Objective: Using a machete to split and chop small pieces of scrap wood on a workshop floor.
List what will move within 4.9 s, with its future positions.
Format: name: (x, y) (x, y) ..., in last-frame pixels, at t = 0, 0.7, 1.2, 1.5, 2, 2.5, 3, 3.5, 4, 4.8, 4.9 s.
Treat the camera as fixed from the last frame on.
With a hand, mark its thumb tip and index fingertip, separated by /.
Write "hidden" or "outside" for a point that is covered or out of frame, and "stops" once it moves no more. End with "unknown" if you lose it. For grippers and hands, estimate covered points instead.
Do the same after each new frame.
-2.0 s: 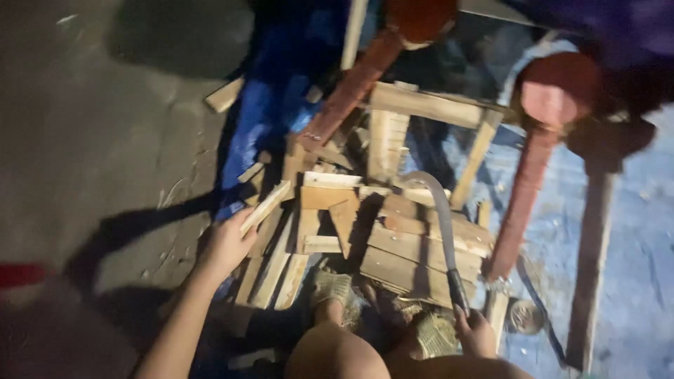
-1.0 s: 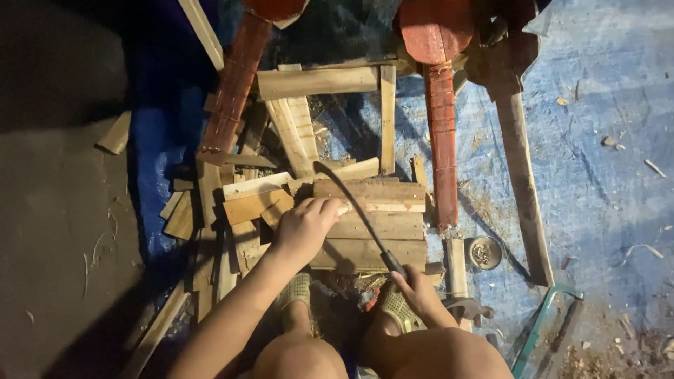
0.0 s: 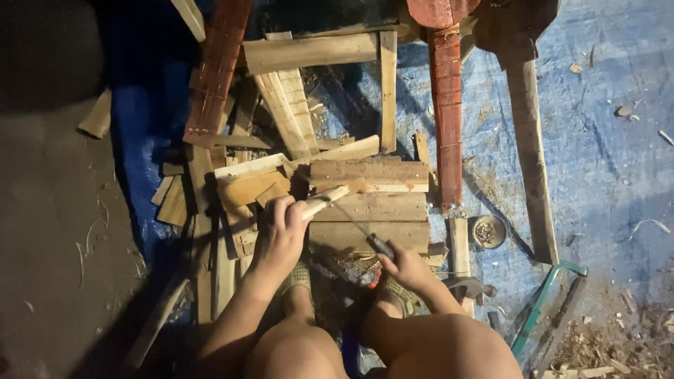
curved machete with black handle: (353, 221) (354, 210) (381, 206) (387, 208) (399, 211) (405, 202) (380, 204) (361, 198) (360, 199) (366, 195) (372, 194)
short pale wood stick: (322, 201) (322, 211) (329, 221) (336, 226) (334, 230) (348, 210) (343, 176) (352, 175) (352, 175) (356, 173) (361, 167)
left hand: (311, 218)/(302, 211) (319, 222)/(313, 217) (316, 271)/(316, 245) (329, 277)/(325, 248) (365, 204)/(361, 169) (354, 193)/(343, 176) (334, 177)/(322, 154) (350, 190)/(328, 173) (354, 196)/(331, 179) (366, 182)/(344, 168) (377, 178)/(354, 163)
right hand: (379, 258)/(383, 250) (381, 257)/(386, 254) (397, 259)/(396, 257) (399, 257)/(402, 262) (408, 258)/(408, 266) (410, 256)/(407, 264) (396, 256)/(395, 260) (393, 257)/(396, 248) (392, 254)/(400, 242) stops

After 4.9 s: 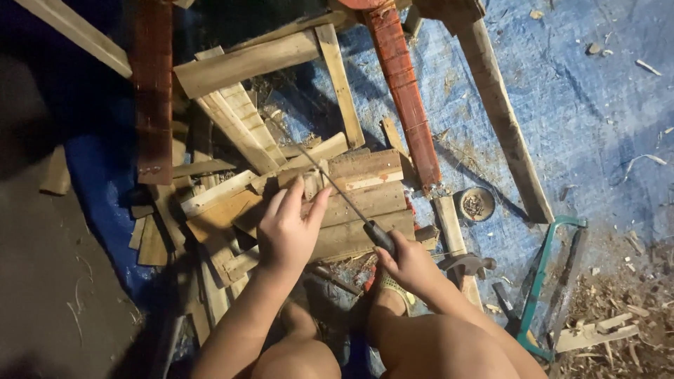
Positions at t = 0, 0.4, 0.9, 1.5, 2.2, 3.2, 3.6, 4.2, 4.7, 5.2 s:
curved machete with black handle: (345, 197) (351, 196) (352, 201) (347, 195) (347, 202) (329, 197) (331, 196) (333, 194) (336, 195) (329, 197)
short pale wood stick: (314, 182) (320, 175) (321, 177) (314, 172) (306, 173) (298, 183) (296, 181) (286, 188) (294, 183) (290, 184)
left hand: (333, 190)/(306, 179) (343, 180)/(317, 165) (342, 182)/(319, 183) (330, 173)/(311, 189) (322, 174)/(304, 190) (306, 192)/(287, 192) (309, 188)/(290, 189) (305, 192)/(294, 184) (314, 190)/(298, 195) (308, 190)/(291, 195)
right hand: (378, 252)/(386, 244) (379, 249)/(386, 240) (379, 251)/(388, 243) (375, 249)/(387, 243) (375, 250)/(386, 248) (367, 248)/(374, 243) (363, 246)/(371, 242) (372, 255)/(375, 258) (366, 248)/(375, 242) (364, 251)/(373, 250)

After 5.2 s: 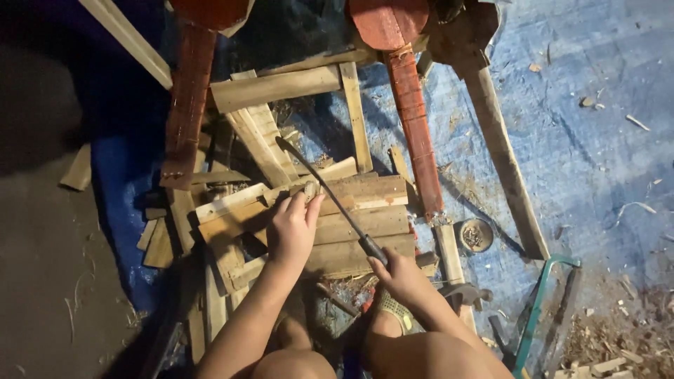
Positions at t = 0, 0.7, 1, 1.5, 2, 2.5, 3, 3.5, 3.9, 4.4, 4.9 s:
curved machete with black handle: (341, 208) (343, 204) (351, 202) (348, 200) (353, 206) (389, 211) (415, 222) (392, 221) (359, 210) (349, 211) (355, 210)
short pale wood stick: (310, 191) (308, 183) (313, 179) (311, 182) (325, 173) (363, 172) (407, 186) (376, 187) (334, 183) (318, 188) (329, 189)
left hand: (326, 197)/(309, 202) (324, 187)/(307, 192) (330, 185)/(312, 193) (325, 186)/(310, 198) (339, 179)/(320, 187) (372, 177)/(364, 181) (418, 195)/(395, 198) (387, 194)/(368, 194) (346, 189)/(326, 199) (330, 192)/(313, 204) (224, 220)/(215, 222)
right hand: (372, 263)/(379, 263) (369, 257)/(376, 259) (375, 254)/(386, 257) (371, 252)/(382, 252) (374, 258)/(380, 257) (409, 270)/(411, 276) (429, 286)/(426, 292) (411, 279)/(411, 288) (388, 270)/(389, 278) (374, 266)/(377, 269) (376, 265)/(379, 269)

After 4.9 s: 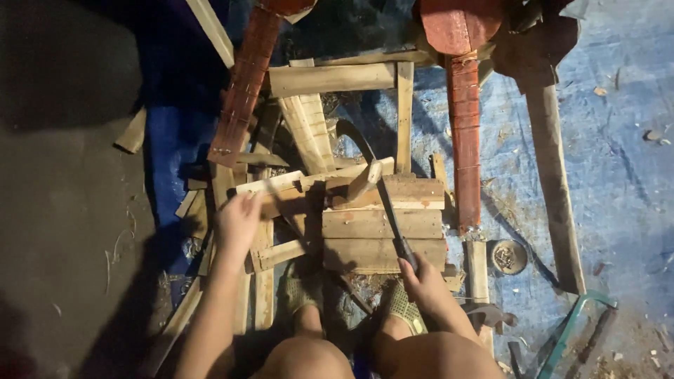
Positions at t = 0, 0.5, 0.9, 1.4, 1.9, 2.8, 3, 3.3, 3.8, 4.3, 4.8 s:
curved machete with black handle: (386, 205) (384, 203) (383, 202) (383, 201) (385, 202) (367, 204) (364, 204) (365, 204) (373, 207) (376, 199) (377, 206)
short pale wood stick: (364, 181) (362, 179) (363, 182) (363, 182) (364, 181) (345, 185) (341, 181) (342, 175) (348, 182) (354, 166) (353, 183)
small nailed wooden slat frame: (273, 216) (267, 218) (223, 228) (205, 224) stops
low wooden plank chopping stool: (383, 224) (383, 224) (383, 224) (383, 224) (378, 221) (370, 221) stops
left hand: (261, 195)/(250, 197) (254, 230)/(245, 244) (187, 240)/(181, 239) (245, 245)/(253, 242) (333, 234)/(325, 233) (315, 225)/(291, 210) (353, 207)/(332, 181) (350, 185)/(337, 173) (356, 191)/(345, 190) (365, 180)/(349, 186) (337, 206)/(326, 208)
right hand: (401, 263)/(403, 267) (396, 261)/(395, 263) (398, 263)/(398, 265) (397, 263)/(398, 268) (399, 262)/(401, 256) (388, 263)/(389, 264) (386, 261)/(388, 262) (386, 259)/(389, 262) (393, 263)/(399, 265) (393, 258)/(394, 263) (393, 259)/(393, 262)

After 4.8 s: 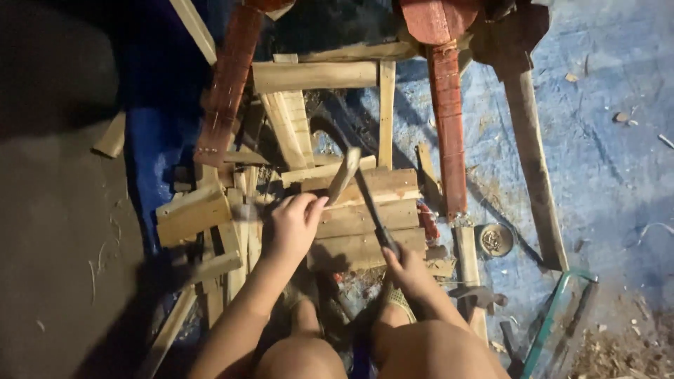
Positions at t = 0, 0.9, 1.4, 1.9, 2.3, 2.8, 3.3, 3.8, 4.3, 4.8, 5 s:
curved machete with black handle: (369, 200) (373, 185) (365, 193) (353, 196) (359, 196) (397, 187) (393, 193) (384, 197) (380, 193) (382, 189) (367, 193)
short pale wood stick: (342, 177) (301, 162) (292, 156) (312, 162) (320, 156) (365, 141) (367, 146) (352, 160) (352, 161) (354, 145) (346, 147)
left hand: (328, 200)/(316, 203) (265, 166)/(258, 176) (260, 154)/(260, 163) (316, 164)/(310, 164) (324, 157)/(317, 162) (374, 138)/(367, 140) (376, 147)/(365, 148) (346, 162)/(339, 163) (337, 216)/(322, 202) (366, 152)/(351, 139) (354, 154)/(343, 147)
right hand: (386, 252)/(387, 255) (394, 249)/(392, 251) (387, 252)/(387, 250) (383, 253)/(387, 255) (385, 250)/(393, 251) (414, 246)/(417, 252) (412, 254)/(415, 254) (402, 247)/(403, 251) (398, 249)/(402, 253) (399, 246)/(405, 248) (383, 246)/(390, 248)

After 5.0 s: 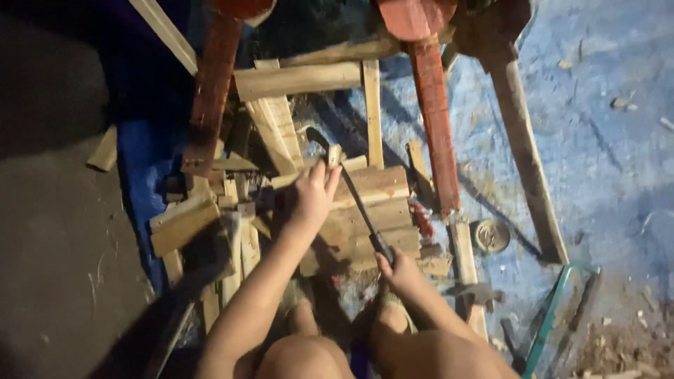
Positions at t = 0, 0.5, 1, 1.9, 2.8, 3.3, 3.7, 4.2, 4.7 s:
curved machete with black handle: (359, 203) (356, 205) (346, 208) (348, 209) (326, 212) (326, 212) (324, 207) (335, 208) (336, 217)
short pale wood stick: (333, 160) (319, 160) (312, 176) (301, 189) (291, 194) (294, 193) (290, 189) (303, 185) (298, 188)
left hand: (341, 168)/(329, 161) (331, 165)/(316, 173) (324, 173)/(304, 185) (298, 178)/(291, 188) (295, 185)/(281, 204) (294, 184)/(276, 203) (293, 180)/(275, 196) (320, 179)/(301, 193) (300, 182)/(284, 199)
right hand: (378, 258)/(385, 257) (383, 264)/(390, 264) (376, 263)/(387, 260) (374, 264)/(380, 266) (361, 266)/(368, 266) (364, 263)/(372, 262) (361, 258)/(369, 260) (365, 260)/(373, 258) (363, 264)/(373, 267)

